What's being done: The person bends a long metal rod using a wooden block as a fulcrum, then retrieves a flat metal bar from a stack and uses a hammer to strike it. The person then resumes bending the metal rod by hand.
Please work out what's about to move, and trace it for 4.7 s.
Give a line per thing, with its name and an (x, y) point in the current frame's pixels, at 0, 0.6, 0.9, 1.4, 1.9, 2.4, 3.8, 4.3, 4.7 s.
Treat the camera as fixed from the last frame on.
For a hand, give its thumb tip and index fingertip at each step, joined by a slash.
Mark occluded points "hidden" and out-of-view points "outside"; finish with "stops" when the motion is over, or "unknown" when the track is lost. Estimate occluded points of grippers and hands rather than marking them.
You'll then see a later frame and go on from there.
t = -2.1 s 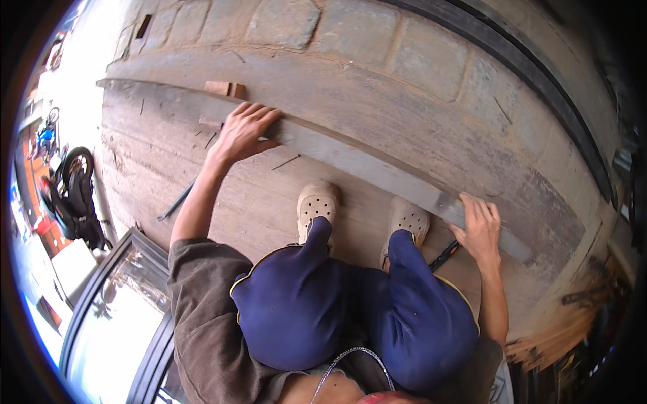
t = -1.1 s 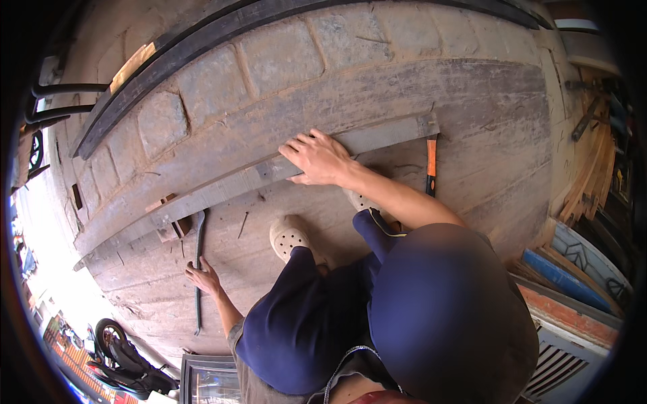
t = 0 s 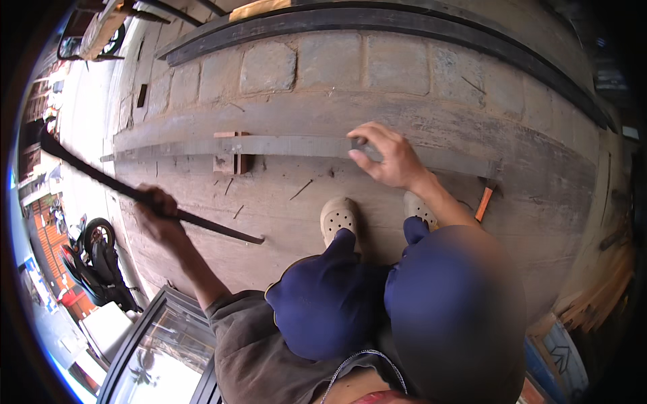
blue rebar crowbar: (152, 202) (414, 231) (427, 191) (409, 184) (366, 160) (338, 154) (332, 185) (328, 178) (332, 174)
right hand: (358, 155)/(360, 134) (322, 212)/(342, 191) (437, 150)/(451, 164) (442, 158)/(455, 169) (422, 166)/(436, 158) (448, 144)/(451, 142) (281, 171)/(288, 186) (285, 151)/(304, 180) (290, 150)/(303, 182)

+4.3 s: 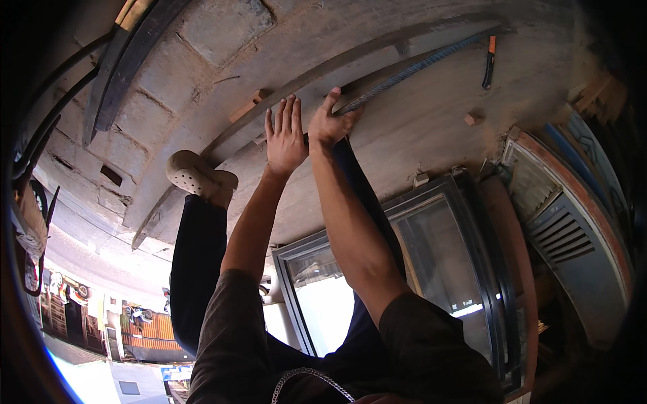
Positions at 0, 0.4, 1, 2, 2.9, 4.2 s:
blue rebar crowbar: (382, 87) (379, 79) (361, 76) (386, 86) (438, 105) (420, 95)
small wooden block: (472, 119) (472, 119) (472, 119) (476, 117) (466, 41) (486, 27)
left hand: (308, 132)/(296, 101) (304, 124)/(289, 92) (296, 117)/(290, 93) (328, 168)/(312, 180) (397, 216)/(360, 203) (358, 179)/(338, 179)
right hand: (337, 90)/(360, 99) (334, 84)/(356, 98) (321, 81)/(350, 89) (464, 112)/(466, 114) (447, 46)/(460, 30) (441, 66)/(440, 65)

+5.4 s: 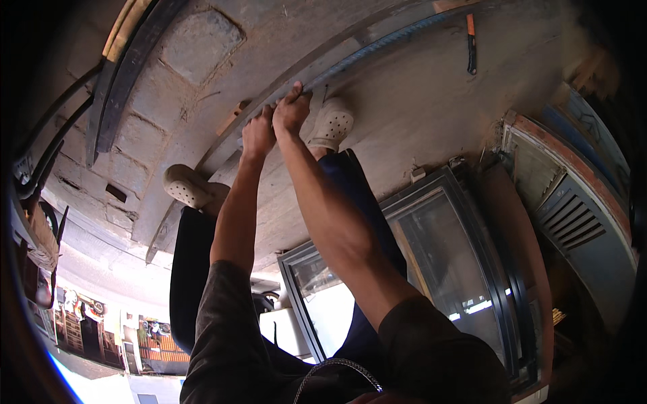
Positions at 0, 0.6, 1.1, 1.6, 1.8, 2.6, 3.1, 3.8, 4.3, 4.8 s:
long grey wooden beam: (261, 109) (261, 109) (261, 109) (261, 109) (261, 109) (261, 109) (261, 109) (261, 109) (261, 109) (275, 105)
blue rebar crowbar: (344, 64) (420, 132) (352, 233) (344, 273) (319, 282) (244, 304) (275, 256) (312, 243) (319, 238) (319, 238)
small wooden block: (448, 5) (448, 5) (448, 5) (448, 5) (448, 5) (448, 5) (460, 5) (224, 148) (226, 138) (226, 138)
left hand: (279, 121)/(271, 112) (335, 226)/(323, 226) (353, 324)/(361, 332) (373, 333)/(387, 331) (324, 335)/(340, 335) (261, 326)/(267, 318) (303, 288)/(308, 275) (359, 281)/(367, 270) (366, 279)/(375, 266) (369, 272)/(375, 257)
right hand: (298, 81)/(294, 90) (440, 115)/(406, 135) (351, 225)/(348, 245) (329, 234)/(333, 241) (310, 244)/(319, 249) (315, 174)/(330, 162) outside/(474, 16) (240, 153)/(221, 142) (274, 115)/(245, 97) (323, 84)/(308, 74)

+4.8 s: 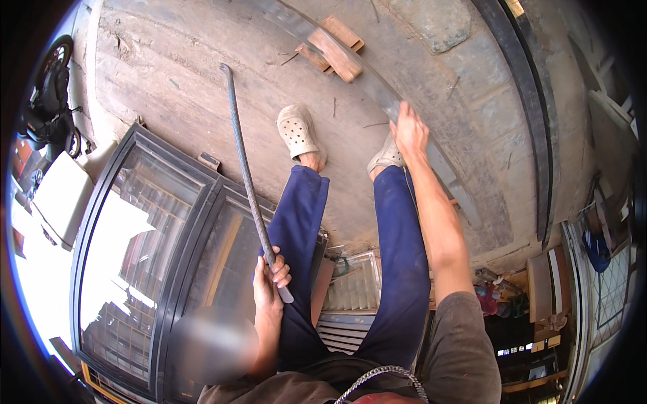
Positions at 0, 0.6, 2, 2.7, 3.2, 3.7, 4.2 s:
blue rebar crowbar: (247, 180) (257, 189) (258, 172) (301, 206) (312, 217) (271, 228) (325, 266)
small wooden block: (335, 55) (335, 55) (271, 16) (241, 29) stops
left hand: (259, 256)/(277, 249) (269, 256)/(284, 250) (281, 257)/(290, 260) (337, 259)/(350, 262) (303, 174)/(325, 177) (275, 160)/(293, 172) (337, 231)/(354, 245)
right hand: (395, 123)/(404, 111) (423, 168)/(446, 145) (279, 31)/(296, 13) (337, 288)/(350, 264) (344, 299)/(361, 297) (300, 360)/(324, 353) (347, 398)/(366, 384)

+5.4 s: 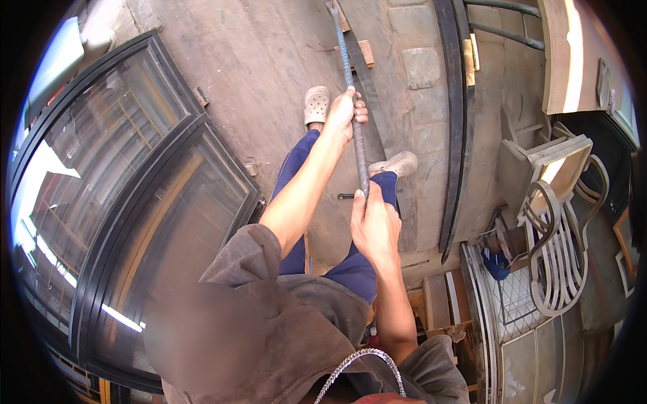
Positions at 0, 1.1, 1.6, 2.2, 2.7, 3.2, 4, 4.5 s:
blue rebar crowbar: (355, 113) (357, 104) (361, 96) (327, 85) (308, 139) (336, 143) (337, 143) (337, 151)
left hand: (351, 87)/(357, 95) (369, 114)/(365, 121) (377, 109)/(374, 111) (334, 97)/(336, 101) (316, 152)/(316, 159) (312, 81)/(298, 79) (348, 24)/(327, 25) (351, 24)/(330, 24)
right hand: (361, 194)/(369, 190) (371, 167)/(378, 172) (382, 158)/(389, 156) (343, 156)/(350, 162) (325, 212)/(333, 221) (350, 208)/(355, 219) (349, 205)/(351, 218) (347, 207)/(349, 220)

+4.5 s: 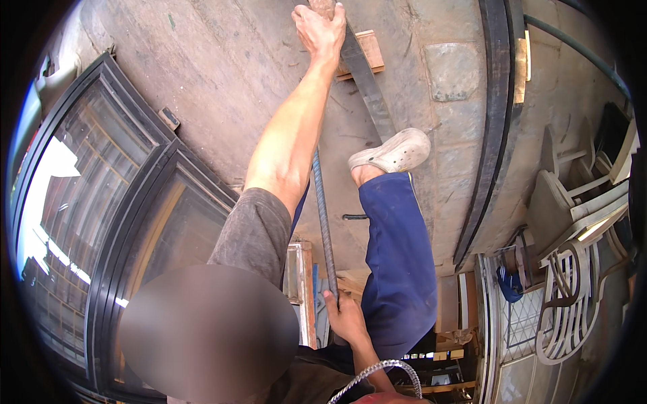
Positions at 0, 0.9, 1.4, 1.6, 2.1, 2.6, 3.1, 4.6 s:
blue rebar crowbar: (322, 207) (323, 206) (317, 247) (306, 268) (289, 188) (313, 142) (352, 132) (355, 127)
small wooden block: (322, 8) (323, 3) outside stops
left hand: (340, 8)/(308, 11) outside/(305, 0) (296, 126)/(264, 114) (307, 153)/(308, 132) (311, 30)/(317, 39) (317, 14)/(327, 24) (367, 144)/(355, 134) (365, 168)/(366, 177)
right hand: (328, 293)/(332, 299) (330, 292)/(337, 297) (326, 352)/(332, 350) outside/(304, 391) outside/(263, 381) (281, 391)/(304, 332) (361, 254)/(377, 232) (368, 236)/(377, 229)

